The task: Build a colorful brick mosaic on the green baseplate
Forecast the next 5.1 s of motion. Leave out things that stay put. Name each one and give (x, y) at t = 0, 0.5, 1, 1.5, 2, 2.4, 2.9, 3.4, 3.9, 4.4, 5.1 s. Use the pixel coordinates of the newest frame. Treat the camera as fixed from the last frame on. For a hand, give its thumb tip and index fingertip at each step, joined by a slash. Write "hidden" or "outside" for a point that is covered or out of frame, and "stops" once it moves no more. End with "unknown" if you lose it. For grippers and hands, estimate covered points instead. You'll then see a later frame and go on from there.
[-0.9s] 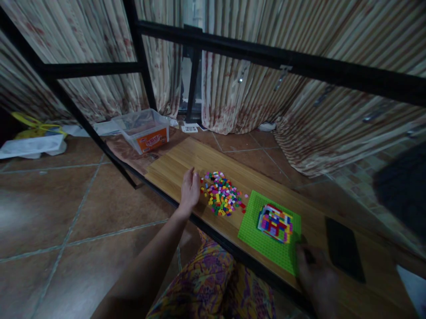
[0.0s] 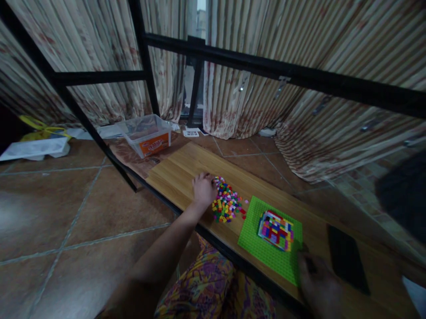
left hand: (213, 184)/(216, 180) (216, 183)/(216, 182) (215, 187)/(216, 185) (214, 197)/(211, 197) (212, 198)/(211, 198) (210, 195)/(211, 194) (208, 196)/(208, 198) (208, 196)/(211, 196) (209, 194)/(210, 197) (208, 198)/(211, 198) (210, 191)/(213, 191)

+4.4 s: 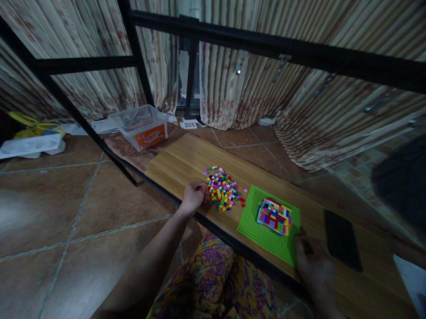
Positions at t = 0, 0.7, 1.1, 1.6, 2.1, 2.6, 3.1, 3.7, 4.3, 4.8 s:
left hand: (207, 188)/(210, 188) (209, 181)/(212, 181) (209, 182)/(210, 180) (214, 172)/(217, 170) unknown

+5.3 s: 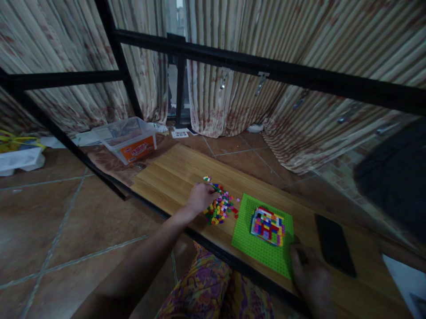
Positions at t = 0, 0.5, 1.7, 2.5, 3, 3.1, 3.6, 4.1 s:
left hand: (218, 193)/(216, 199) (208, 181)/(208, 176) (208, 181)/(211, 182) (211, 179)/(211, 179) (213, 192)/(214, 195) (216, 196)/(215, 197) (226, 192)/(225, 192) (227, 187)/(227, 185)

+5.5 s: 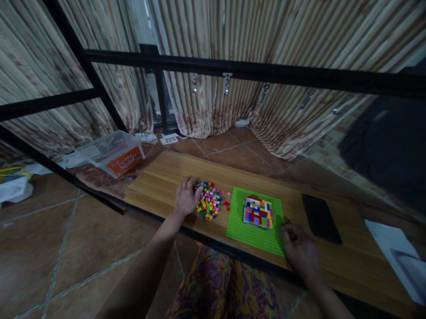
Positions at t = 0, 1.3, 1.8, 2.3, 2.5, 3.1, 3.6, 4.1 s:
left hand: (201, 188)/(195, 180) (212, 185)/(214, 186) (211, 189)/(212, 191) (204, 226)/(199, 213) (204, 221)/(200, 216) (194, 206)/(197, 204) (194, 202)/(194, 200) (195, 202)/(194, 199)
right hand: (284, 228)/(284, 232) (283, 227)/(283, 231) (284, 228)/(282, 231) (283, 228)/(282, 231) (282, 228)/(281, 231) (256, 229)/(254, 226) (227, 212)/(222, 211) (248, 251)/(243, 248)

